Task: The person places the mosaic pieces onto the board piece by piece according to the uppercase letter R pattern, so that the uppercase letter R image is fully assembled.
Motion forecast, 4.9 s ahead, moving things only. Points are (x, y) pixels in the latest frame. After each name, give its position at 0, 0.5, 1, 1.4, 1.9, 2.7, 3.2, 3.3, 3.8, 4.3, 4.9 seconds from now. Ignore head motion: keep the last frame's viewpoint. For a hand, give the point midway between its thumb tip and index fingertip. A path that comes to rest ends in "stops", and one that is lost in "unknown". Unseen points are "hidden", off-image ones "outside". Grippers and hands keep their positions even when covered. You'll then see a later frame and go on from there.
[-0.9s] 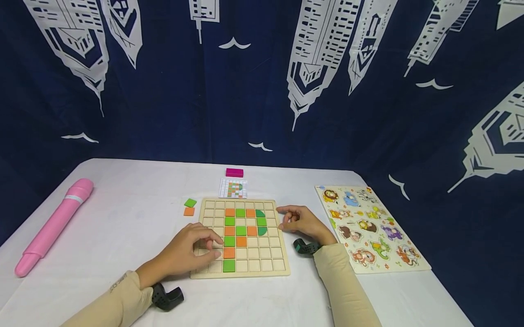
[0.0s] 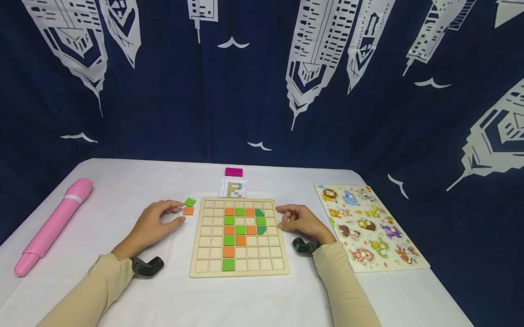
orange square tile: (188, 212) (188, 212) (188, 212) (186, 208) (197, 207) (253, 234) (263, 244) (263, 247) (267, 263) stops
left hand: (189, 211) (190, 212) (190, 212) (188, 209) (200, 210) (255, 237) (265, 247) (266, 250) (270, 265) (270, 265) (270, 257)

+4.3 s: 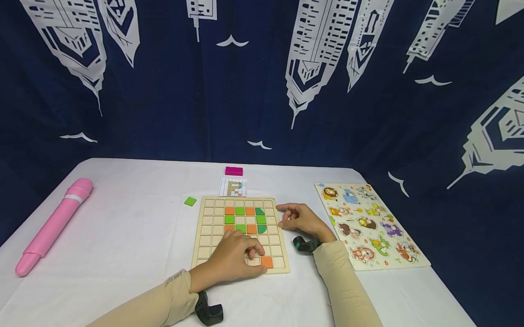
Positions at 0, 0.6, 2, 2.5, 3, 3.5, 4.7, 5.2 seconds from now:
light green square tile: (190, 201) (190, 201) (190, 201) (190, 201) (190, 201) (190, 201) (193, 185) (213, 186)
left hand: (270, 264) (271, 256) (186, 185) (189, 193) (192, 199) (192, 201) (196, 186) (216, 188)

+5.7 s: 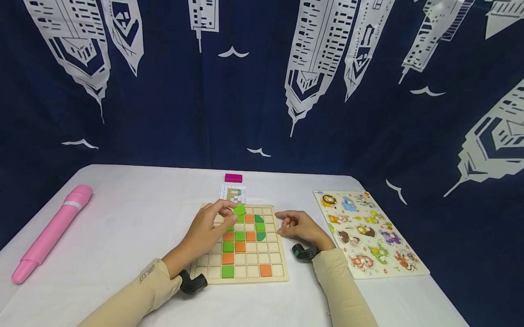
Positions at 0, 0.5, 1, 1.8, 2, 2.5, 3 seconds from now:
light green square tile: (239, 210) (252, 227) (252, 237) (252, 255) stops
left hand: (242, 212) (256, 228) (255, 239) (254, 256) stops

